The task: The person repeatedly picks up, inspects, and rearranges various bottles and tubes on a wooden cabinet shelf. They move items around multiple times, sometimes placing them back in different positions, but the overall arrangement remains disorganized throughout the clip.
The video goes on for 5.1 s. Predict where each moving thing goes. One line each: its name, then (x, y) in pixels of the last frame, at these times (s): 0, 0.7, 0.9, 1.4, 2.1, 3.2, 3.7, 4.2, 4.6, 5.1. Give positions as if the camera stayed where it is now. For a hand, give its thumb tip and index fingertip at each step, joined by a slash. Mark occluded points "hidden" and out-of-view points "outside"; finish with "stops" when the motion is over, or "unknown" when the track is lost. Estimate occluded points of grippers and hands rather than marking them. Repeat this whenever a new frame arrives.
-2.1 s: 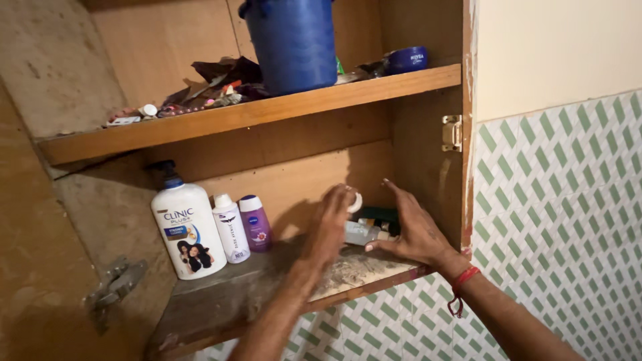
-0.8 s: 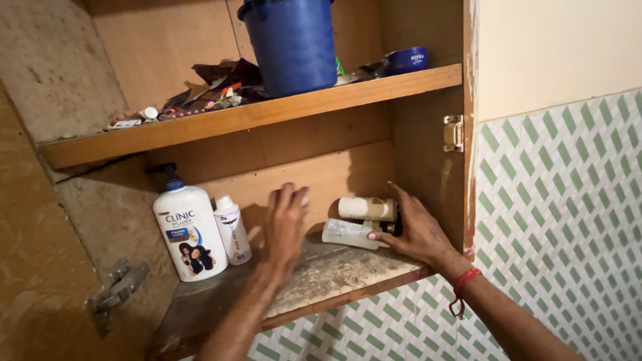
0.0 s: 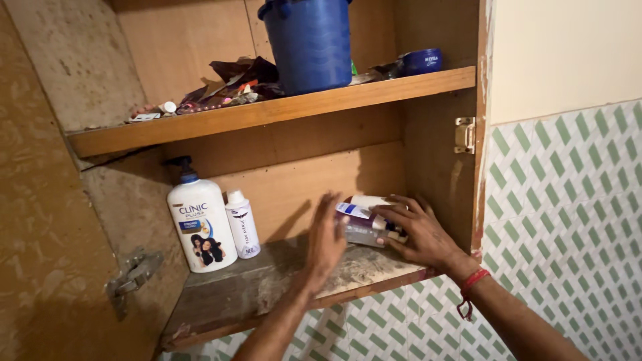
large white Clinic Plus pump bottle: (202, 224) (202, 224) (202, 224) (202, 224) (202, 224) (381, 180) (392, 187) (389, 191) (336, 178) (225, 203)
white deodorant spray can: (243, 226) (278, 206) (322, 226) (312, 235) hidden (320, 231) (315, 227) (323, 226) (322, 230) (336, 232)
left hand: (341, 220)/(339, 194) (282, 218)/(291, 186) (335, 240)/(341, 203) (360, 257)/(336, 209) (362, 259)/(347, 217) (345, 265)/(302, 226) (370, 259)/(326, 214) (370, 260)/(332, 216) (341, 263)/(306, 228) (249, 265)/(244, 272)
right hand: (381, 242)/(374, 209) (375, 246)/(373, 215) (374, 251)/(371, 213) (378, 259)/(376, 208) (194, 219)/(206, 153) (389, 208)/(402, 153) (421, 226)/(415, 178) (419, 226)/(412, 181) (372, 211)/(371, 159) (246, 208)/(255, 159)

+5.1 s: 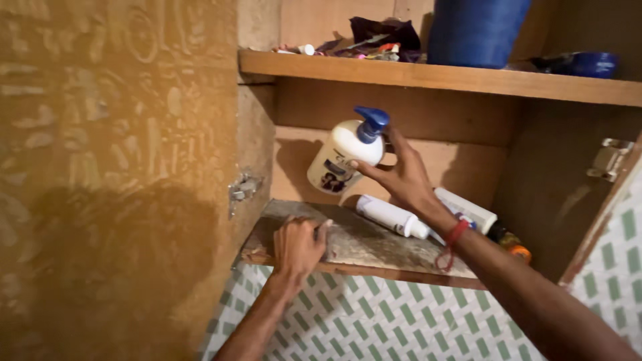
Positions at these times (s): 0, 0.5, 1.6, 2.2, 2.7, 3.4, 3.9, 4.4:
large white Clinic Plus pump bottle: (346, 156) (303, 162) (408, 201) (387, 175) (291, 167) stops
white deodorant spray can: (390, 217) (390, 217) (390, 217) (390, 217) (390, 217) (390, 217) (371, 210) (351, 186)
left hand: (330, 223)/(321, 228) (312, 226)/(308, 234) (312, 221)/(308, 224) (325, 234)/(321, 235) (308, 238)/(305, 236) (308, 240)/(304, 236) (306, 234)/(303, 236) (297, 226)/(292, 229)
right hand: (354, 169)/(374, 125) (305, 152)/(318, 126) (408, 151)/(408, 154) (405, 148)/(412, 131) (292, 151)/(301, 129) (302, 202)/(312, 170) (392, 234)/(393, 206) (355, 188)/(363, 162)

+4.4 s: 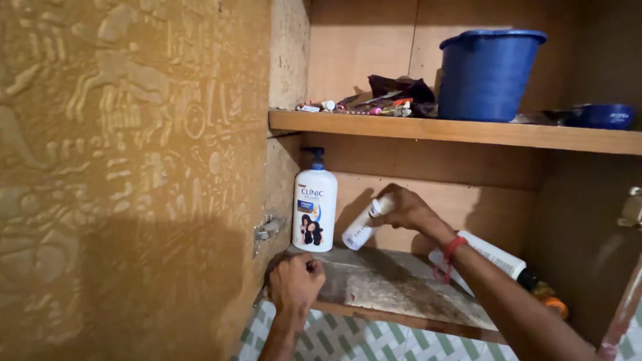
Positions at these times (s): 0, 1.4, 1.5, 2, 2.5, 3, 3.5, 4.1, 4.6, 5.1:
white deodorant spray can: (365, 225) (347, 226) (347, 227) (346, 222) stops
purple Nivea bottle: (467, 256) (467, 256) (467, 256) (467, 256) (467, 256) (446, 246) (407, 223) (375, 228) (366, 225) (364, 225)
clear Himalaya pump bottle: (464, 276) (464, 276) (464, 276) (464, 276) (464, 276) (464, 276) (464, 276) (464, 276) (464, 276) (452, 267)
right hand: (372, 226)/(380, 200) (321, 208)/(330, 172) (321, 209)/(329, 171) (341, 241)/(362, 224) (342, 241)/(357, 221) (445, 263)/(455, 243) (411, 231)/(415, 217) (382, 234)/(387, 216) (372, 248)/(377, 235) (398, 246)/(400, 235)

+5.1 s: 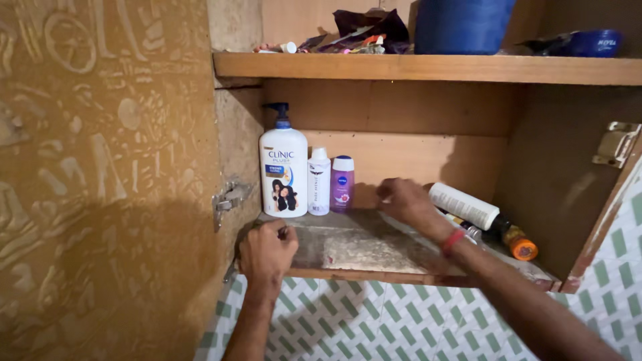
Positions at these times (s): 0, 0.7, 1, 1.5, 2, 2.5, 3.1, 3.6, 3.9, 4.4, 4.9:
clear Himalaya pump bottle: (431, 219) (416, 209) (406, 198) (374, 185) (370, 183) stops
cream bottle with black cap: (465, 207) (465, 207) (465, 207) (465, 207) (465, 207) (465, 207) (439, 220) (407, 183) (402, 184) (398, 182) (395, 182)
left hand: (288, 227)/(284, 230) (286, 228)/(284, 229) (287, 229)/(286, 231) (288, 228)/(285, 231) (288, 226)/(285, 228) (288, 225)/(285, 227) (305, 234)/(299, 233) (301, 230)/(300, 229) stops
right hand: (377, 203)/(379, 192) (422, 214)/(421, 202) (408, 183)/(425, 162) (375, 186)/(385, 157) (374, 199)/(385, 176) (371, 197)/(385, 171) (448, 242)/(455, 210) (422, 185)/(424, 157) (411, 183)/(414, 155) (395, 201)/(408, 175) (396, 201)/(404, 178)

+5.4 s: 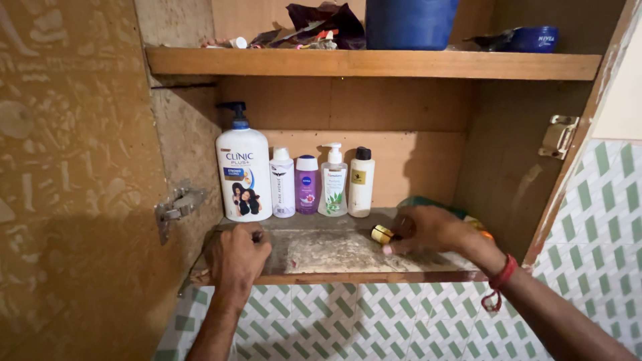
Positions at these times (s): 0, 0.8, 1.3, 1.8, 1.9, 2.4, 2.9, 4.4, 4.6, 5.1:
small dark bottle with yellow label: (385, 237) (377, 200) (377, 199) (376, 198) (376, 198) (376, 197) (380, 198) (372, 199) stops
green bottle with white cap: (431, 205) (431, 205) (431, 205) (431, 205) (431, 205) (431, 205) (431, 205) (437, 210) (428, 199) (390, 188)
right hand: (390, 253)/(401, 232) (379, 205)/(380, 184) (382, 208)/(383, 182) (381, 208)/(384, 181) (381, 207)/(383, 181) (376, 207)/(384, 182) (377, 206)/(390, 179) (443, 225)/(444, 204) (430, 204)/(434, 184) (399, 182)/(407, 163)

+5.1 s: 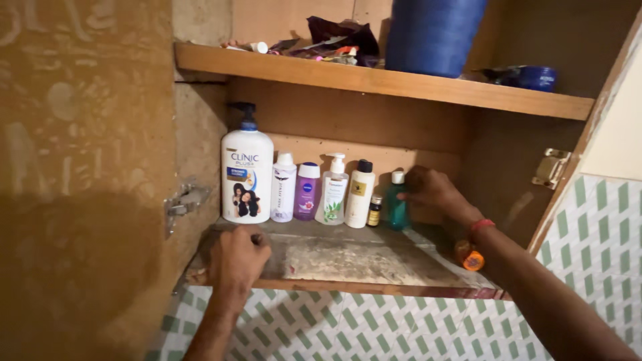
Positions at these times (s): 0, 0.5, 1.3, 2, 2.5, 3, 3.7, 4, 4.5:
green bottle with white cap: (397, 203) (391, 202) (393, 201) (393, 201) (393, 201) (393, 201) (393, 201) (400, 201) (426, 216)
small bottle with orange cap: (468, 256) (468, 256) (464, 257) (414, 222) (408, 221) (407, 219) hidden hidden hidden
left hand: (264, 237)/(262, 236) (262, 239)/(260, 238) (264, 241)/(260, 239) (262, 243)/(258, 243) (261, 242)/(258, 241) (259, 243)/(256, 242) (313, 223)/(311, 205) (396, 198)/(403, 168) (412, 213)/(430, 190)
right hand: (401, 197)/(410, 180) (403, 199)/(406, 183) (461, 265)/(463, 245) (417, 224)/(417, 208) (411, 230)/(414, 210) (409, 230)/(417, 204) (414, 233)/(435, 204) (412, 223)/(445, 200) (413, 228)/(455, 184)

